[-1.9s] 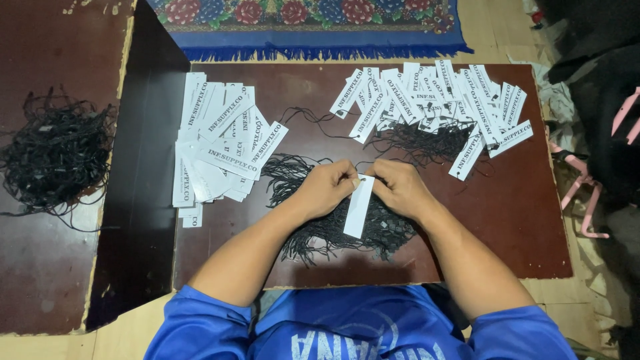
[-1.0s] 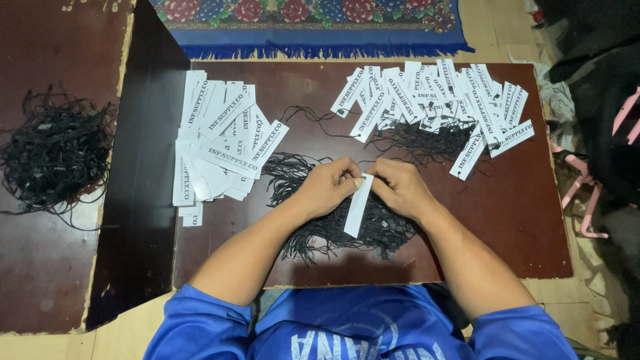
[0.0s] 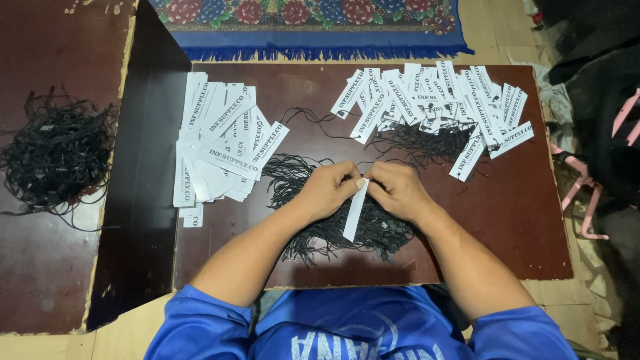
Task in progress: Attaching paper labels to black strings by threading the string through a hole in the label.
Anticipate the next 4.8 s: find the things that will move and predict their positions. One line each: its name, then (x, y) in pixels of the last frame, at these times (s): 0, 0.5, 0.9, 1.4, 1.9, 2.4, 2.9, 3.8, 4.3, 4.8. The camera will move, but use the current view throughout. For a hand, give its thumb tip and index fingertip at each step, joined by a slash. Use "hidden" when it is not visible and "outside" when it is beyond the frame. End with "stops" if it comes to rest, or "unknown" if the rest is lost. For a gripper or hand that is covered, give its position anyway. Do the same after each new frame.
white printed paper label: (355, 209) (359, 205) (368, 196) (402, 133) (456, 101) (493, 89) (478, 100) hidden hidden hidden
thin black string: (364, 165) (363, 166) (357, 166) (360, 161) (413, 149) (446, 148) hidden hidden hidden hidden
left hand: (355, 183)/(357, 186) (354, 181)/(355, 185) (344, 164)/(349, 168) (305, 139)/(310, 143) (319, 150)/(322, 154) (342, 170)/(342, 169) (340, 164)/(339, 164) (348, 177)/(347, 172) (348, 177)/(350, 171) (352, 173)/(354, 165)
right hand: (365, 181)/(366, 184) (366, 182)/(366, 183) (381, 171)/(373, 166) (398, 151)/(394, 151) (452, 126)/(448, 130) (483, 122)/(489, 113) (489, 122)/(491, 114) (358, 175)/(362, 172) stops

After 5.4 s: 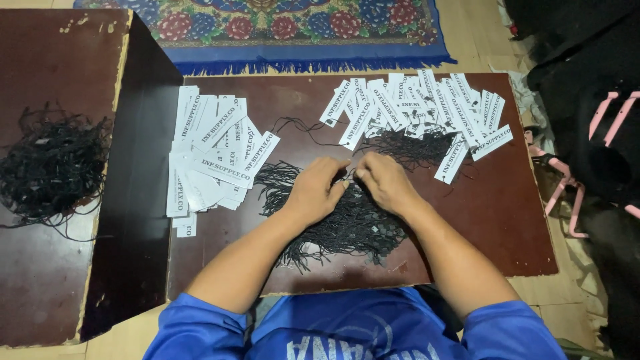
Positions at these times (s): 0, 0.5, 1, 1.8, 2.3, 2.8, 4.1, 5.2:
left hand: (345, 184)/(349, 167) (352, 191)/(354, 170) (340, 174)/(340, 174) (340, 172)/(339, 172) (317, 154)/(318, 158) (326, 164)/(331, 160) (309, 156)/(308, 145) (214, 131)/(210, 135)
right hand: (360, 173)/(361, 172) (358, 177)/(355, 175) (370, 169)/(366, 163) (363, 171)/(360, 177) (380, 156)/(375, 163) (371, 165)/(368, 164) (353, 181)/(353, 184) (354, 179)/(353, 181)

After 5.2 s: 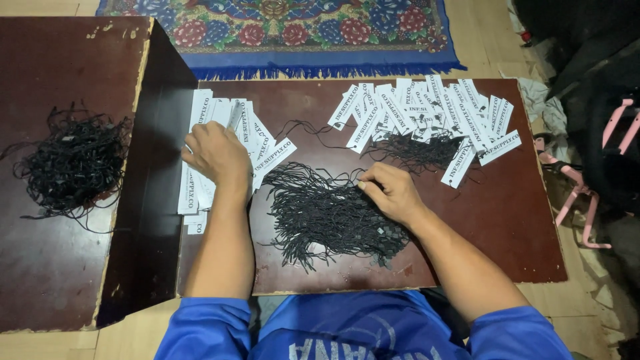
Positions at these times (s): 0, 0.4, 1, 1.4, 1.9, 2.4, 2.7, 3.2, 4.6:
white printed paper label: (234, 118) (229, 106) (284, 128) (317, 148) (338, 168) (348, 177) (348, 188) (338, 170) (351, 191)
left hand: (226, 133)/(222, 136) (222, 121)/(222, 123) (276, 141)/(287, 126) (316, 152)/(316, 149) (336, 162)/(326, 172) (343, 179)/(346, 171) (352, 183)/(355, 172) (350, 182)/(338, 157) (353, 184)/(362, 171)

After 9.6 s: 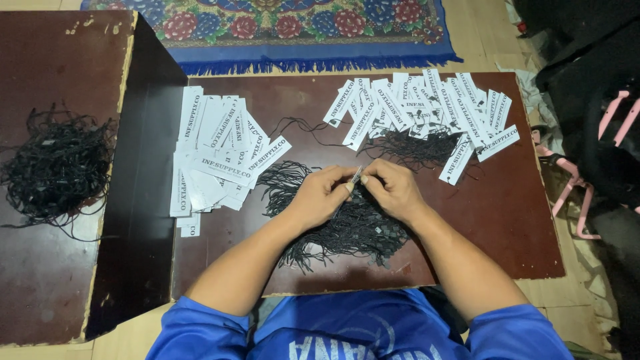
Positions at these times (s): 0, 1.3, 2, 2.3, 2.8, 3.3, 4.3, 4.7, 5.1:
white printed paper label: (351, 189) (347, 196) (345, 202) (345, 204) (344, 209) stops
left hand: (349, 185)/(360, 171) (352, 188)/(360, 171) (350, 187)/(356, 177) (349, 181)/(357, 178) (349, 185)/(353, 186) (349, 185)/(352, 188) (347, 185)/(348, 189) stops
right hand: (364, 175)/(363, 180) (363, 175)/(364, 177) (358, 180)/(357, 182) (359, 181)/(357, 184) (357, 184)/(357, 188) stops

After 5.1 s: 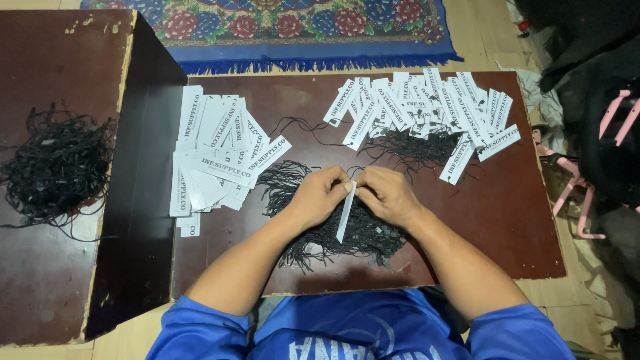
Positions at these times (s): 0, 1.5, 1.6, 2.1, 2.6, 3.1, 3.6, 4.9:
white printed paper label: (346, 211) (346, 213) (345, 212) (345, 212) (346, 211) (346, 212) (342, 211) (347, 197)
thin black string: (355, 170) (355, 171) (354, 171) (354, 170) (354, 169) (354, 170) (354, 172) (341, 174)
left hand: (347, 186)/(347, 189) (347, 188)/(346, 191) (347, 188)/(346, 191) (346, 187)/(345, 189) (345, 190)/(344, 192) (347, 188)/(347, 191) (348, 186)/(346, 189) (327, 163)/(328, 166)
right hand: (356, 186)/(356, 190) (355, 187)/(357, 191) (355, 187)/(356, 190) (356, 186)/(355, 190) (357, 187)/(357, 190) (355, 186)/(350, 180) (354, 193)/(355, 185) (367, 185)/(359, 171)

